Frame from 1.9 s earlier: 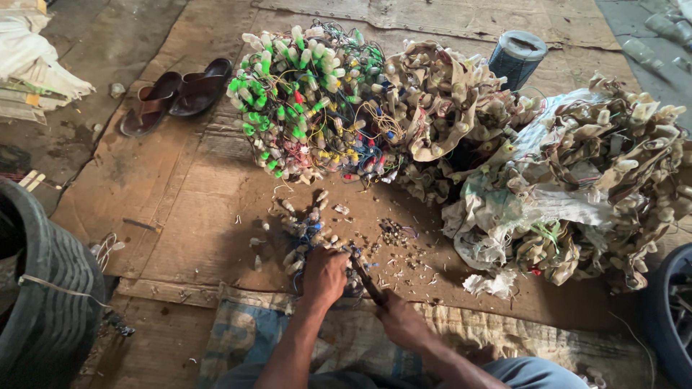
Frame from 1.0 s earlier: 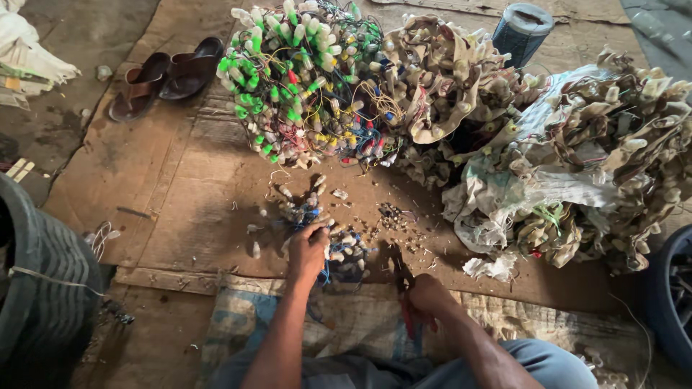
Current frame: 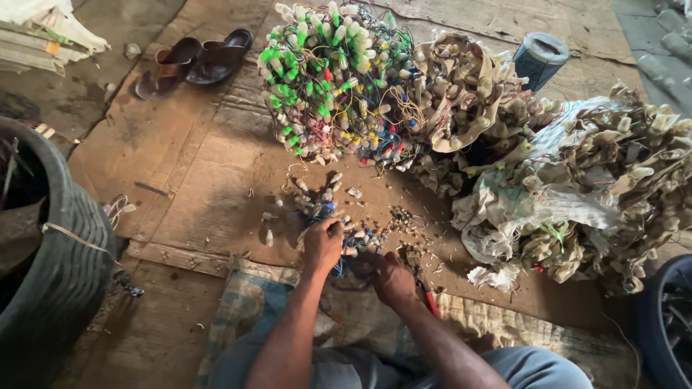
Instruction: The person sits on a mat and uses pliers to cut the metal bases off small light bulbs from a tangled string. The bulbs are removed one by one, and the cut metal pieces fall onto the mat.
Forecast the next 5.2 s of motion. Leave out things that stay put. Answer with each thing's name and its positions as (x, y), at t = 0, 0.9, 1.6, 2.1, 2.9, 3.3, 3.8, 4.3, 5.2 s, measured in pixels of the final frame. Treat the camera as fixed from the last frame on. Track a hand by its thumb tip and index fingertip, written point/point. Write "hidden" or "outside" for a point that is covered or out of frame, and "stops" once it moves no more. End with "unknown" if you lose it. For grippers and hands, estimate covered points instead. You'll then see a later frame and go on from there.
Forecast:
red-handled pliers: (423, 285) (423, 285) (423, 285) (423, 285) (423, 285) (423, 285) (395, 282) (391, 271) (396, 274)
left hand: (341, 223)/(341, 220) (379, 271)/(378, 265) (373, 262)/(370, 260) (370, 258)/(370, 243) (371, 252)/(370, 248) (371, 255)/(369, 253) (358, 242)/(359, 236) (356, 241)/(354, 239) (357, 246)/(355, 245)
right hand: (375, 272)/(372, 260) (394, 257)/(392, 270) (390, 251)/(387, 254) (388, 254)/(382, 248) (463, 297)/(443, 260) (429, 326)/(432, 320) (405, 307)/(392, 298) (399, 306)/(401, 301) (389, 289)/(399, 289)

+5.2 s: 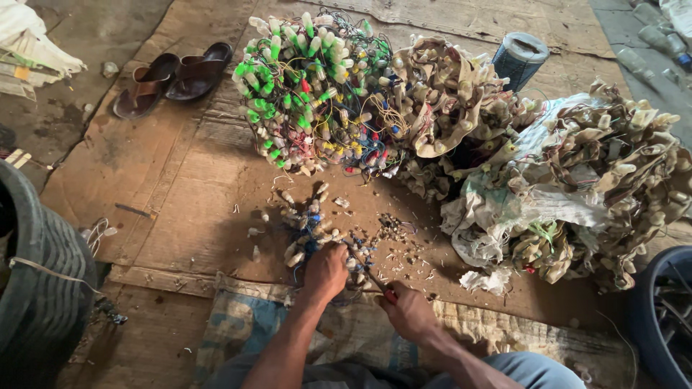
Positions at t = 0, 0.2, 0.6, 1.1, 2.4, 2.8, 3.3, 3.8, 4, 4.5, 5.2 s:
red-handled pliers: (381, 286) (376, 277) (403, 272) hidden (421, 293) stops
left hand: (346, 254)/(343, 253) (347, 251)/(345, 251) (347, 248)/(346, 245) (345, 245)/(343, 243) (347, 249)/(342, 245) (356, 262)/(357, 249) (348, 258)/(352, 254) (343, 263)/(346, 260) (346, 262)/(347, 261) (353, 260)/(355, 253) (354, 253)/(350, 253)
right hand: (379, 297)/(389, 296) (377, 289)/(385, 303) (401, 285)/(411, 298) (406, 297)/(409, 280) (354, 280)/(355, 276) (367, 258)/(364, 261) (367, 248)/(364, 260) (368, 254)/(365, 257) (377, 260)/(376, 250) (364, 252)/(363, 252) (421, 290)/(428, 289)

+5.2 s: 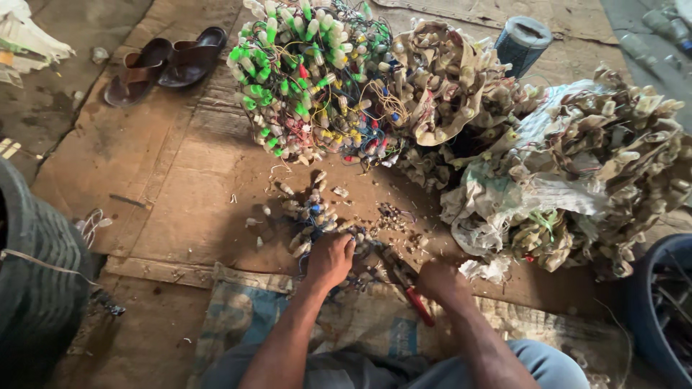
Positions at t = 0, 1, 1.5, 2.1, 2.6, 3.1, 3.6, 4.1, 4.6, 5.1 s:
red-handled pliers: (407, 284) (382, 267) (384, 270) (392, 256) (417, 272) (510, 298) (521, 274) (472, 257) (485, 233) (479, 234)
small tangled bulb string with blue wires: (323, 226) (323, 224) (324, 224) (323, 223) (321, 238) (336, 241) (342, 229) (331, 232) stops
left hand: (355, 243)/(350, 243) (345, 241)/(347, 235) (348, 243)/(345, 242) (349, 240)/(347, 235) (310, 265)/(309, 263) (333, 258)/(333, 246) (376, 279)/(378, 259) (372, 268)/(371, 259) (370, 261)/(364, 265) (368, 258)/(366, 257)
right hand: (421, 279)/(429, 279) (390, 282)/(397, 283) (386, 281)/(397, 282) (383, 270)/(387, 280) (394, 280)/(406, 284) (397, 267)/(393, 271) (389, 269)/(396, 262) (380, 261)/(383, 258) (382, 256)/(385, 234) (388, 250)/(398, 246)

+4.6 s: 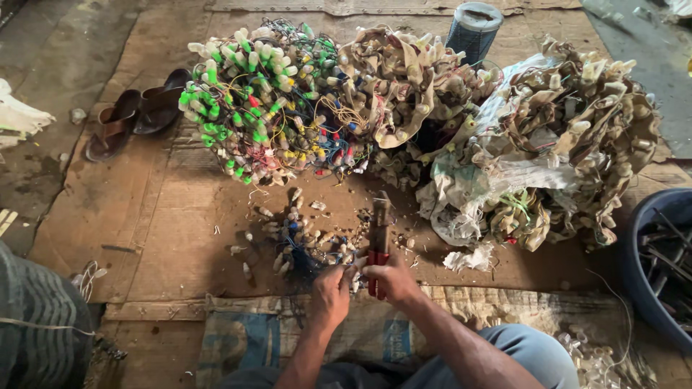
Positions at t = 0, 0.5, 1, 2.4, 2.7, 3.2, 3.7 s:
red-handled pliers: (378, 246) (392, 241) (383, 247) (349, 280) (347, 279) (368, 270) (368, 270)
left hand: (352, 270)/(348, 275) (350, 268)/(349, 267) (359, 276)/(351, 256) (323, 261)/(320, 253) (322, 257)/(319, 251) (317, 252)/(318, 249) (298, 299)/(294, 300)
right hand: (361, 265)/(364, 242) (370, 257)/(381, 251) (365, 263)/(371, 255) (352, 301)/(353, 292) (345, 292)/(348, 287) (362, 276)/(368, 287) (361, 270)/(367, 278)

